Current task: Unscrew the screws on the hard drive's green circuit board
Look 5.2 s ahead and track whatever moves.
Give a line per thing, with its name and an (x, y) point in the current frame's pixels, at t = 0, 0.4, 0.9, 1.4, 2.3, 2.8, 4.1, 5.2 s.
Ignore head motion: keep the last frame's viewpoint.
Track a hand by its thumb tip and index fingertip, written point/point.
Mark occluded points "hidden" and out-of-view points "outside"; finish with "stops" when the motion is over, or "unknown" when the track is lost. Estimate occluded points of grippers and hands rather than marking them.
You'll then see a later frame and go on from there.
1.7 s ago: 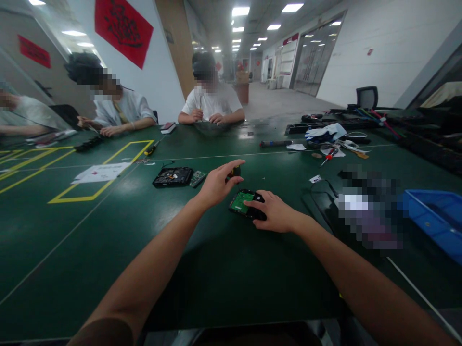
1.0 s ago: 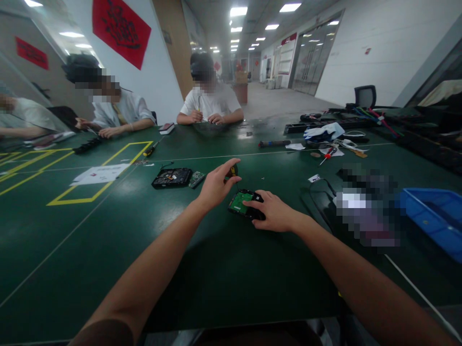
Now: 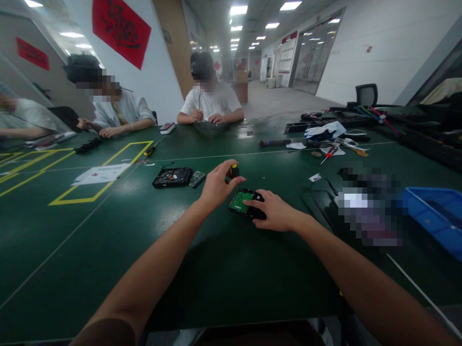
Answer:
left hand: (242, 178)/(238, 164) (240, 177)/(241, 158) (241, 178)/(242, 161) (238, 176)/(241, 159) (237, 175)/(240, 155) (238, 176)/(241, 158) (240, 177)/(236, 164) (242, 179)/(239, 162)

